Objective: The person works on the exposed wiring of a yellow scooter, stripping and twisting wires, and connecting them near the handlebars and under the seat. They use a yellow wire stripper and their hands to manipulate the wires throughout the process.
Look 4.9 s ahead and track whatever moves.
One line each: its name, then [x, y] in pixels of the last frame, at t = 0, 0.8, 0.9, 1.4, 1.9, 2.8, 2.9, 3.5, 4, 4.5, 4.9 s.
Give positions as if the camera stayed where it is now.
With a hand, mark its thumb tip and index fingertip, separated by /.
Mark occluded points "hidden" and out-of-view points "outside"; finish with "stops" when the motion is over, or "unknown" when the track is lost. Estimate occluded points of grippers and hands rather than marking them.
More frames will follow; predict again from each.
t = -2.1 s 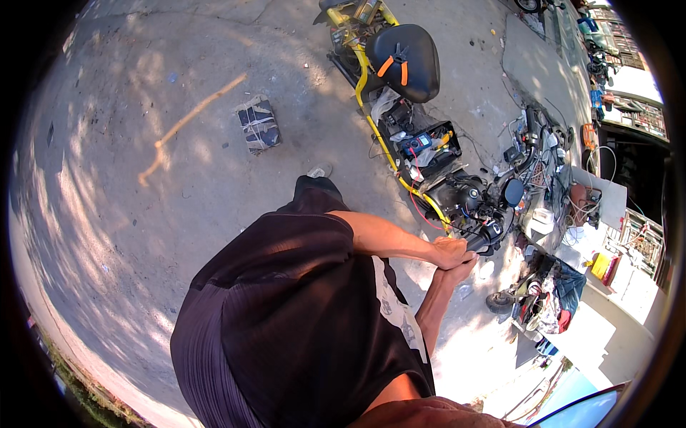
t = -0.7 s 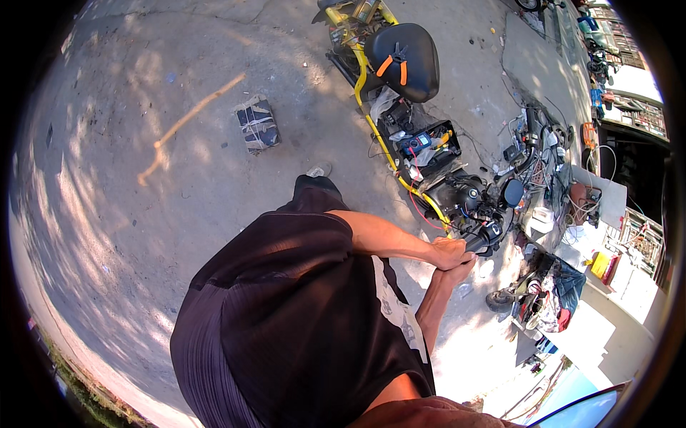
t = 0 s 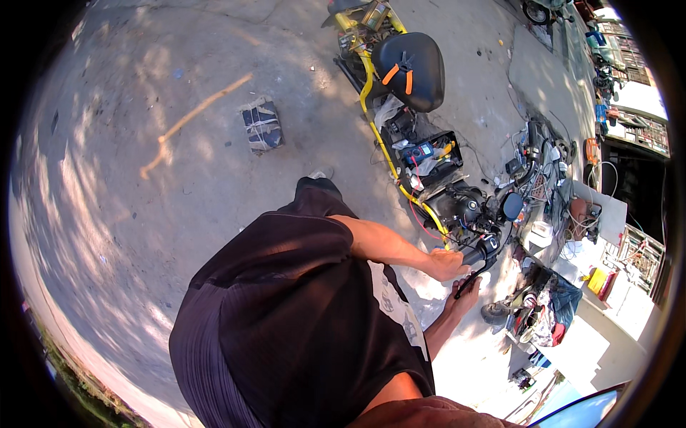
thin black handlebar cable: hidden hidden hidden [457, 260] [452, 236] [462, 226] stops
left hand: [469, 269]/[453, 264] [459, 268]/[446, 254] [454, 262]/[443, 250] [435, 231]/[426, 233] [433, 260]/[430, 260] [464, 233]/[467, 227] [463, 231]/[465, 226] [463, 229]/[458, 227] [464, 232]/[466, 229] stops
right hand: [483, 279]/[473, 274] [471, 276]/[460, 269] [469, 273]/[459, 266] [466, 270]/[459, 261] [468, 240]/[463, 237] [464, 225]/[460, 225] [466, 226]/[462, 225] [466, 226]/[459, 224] [464, 225]/[458, 224] [469, 222]/[464, 221] [471, 225]/[466, 226]

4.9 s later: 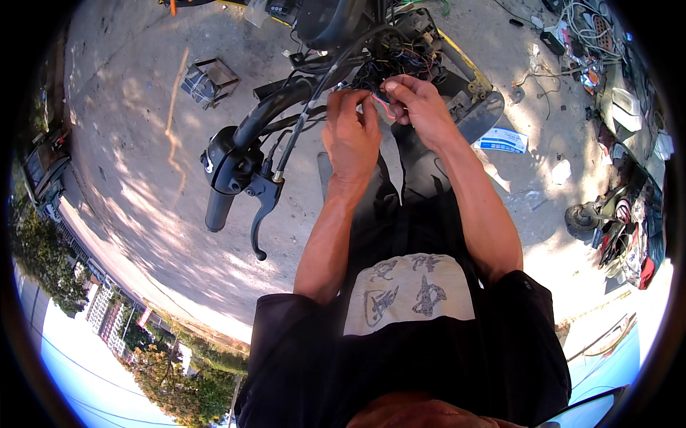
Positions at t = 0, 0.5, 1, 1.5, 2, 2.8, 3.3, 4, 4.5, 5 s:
thin black handlebar cable: [367, 98] [366, 99] [358, 113] [360, 115] [359, 117] [359, 109] [362, 108] [380, 101] [375, 96] [371, 96]
thin scooter harness wire: hidden hidden [368, 86] [371, 86] [373, 85] [369, 89] [370, 90] [388, 91] [382, 90] [378, 89]
left hand: [369, 100]/[367, 95] [375, 116]/[374, 99] [357, 123]/[356, 112] [378, 93]/[375, 84] [374, 93]/[371, 90] [356, 85]/[357, 85] [358, 85]/[359, 87] [384, 100]/[378, 95] [377, 96]/[375, 98] [376, 98]/[375, 100]
right hand: [387, 83]/[382, 89] [381, 88]/[378, 92] [382, 84]/[379, 90] [386, 85]/[381, 91] [381, 83]/[379, 89] [388, 85]/[386, 78] [386, 85]/[384, 86] [395, 92]/[395, 88] [399, 89]/[396, 92] [389, 95]/[386, 82]

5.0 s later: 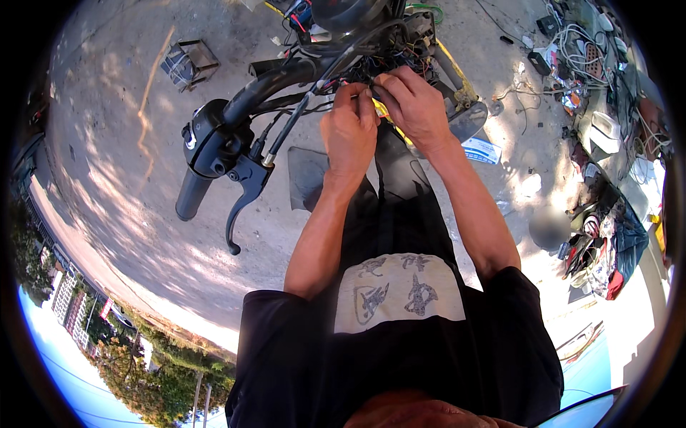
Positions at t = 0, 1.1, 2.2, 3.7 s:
right hand: [381, 92]/[381, 79] [377, 92]/[376, 78] [372, 89]/[376, 81] [383, 83]/[369, 88]

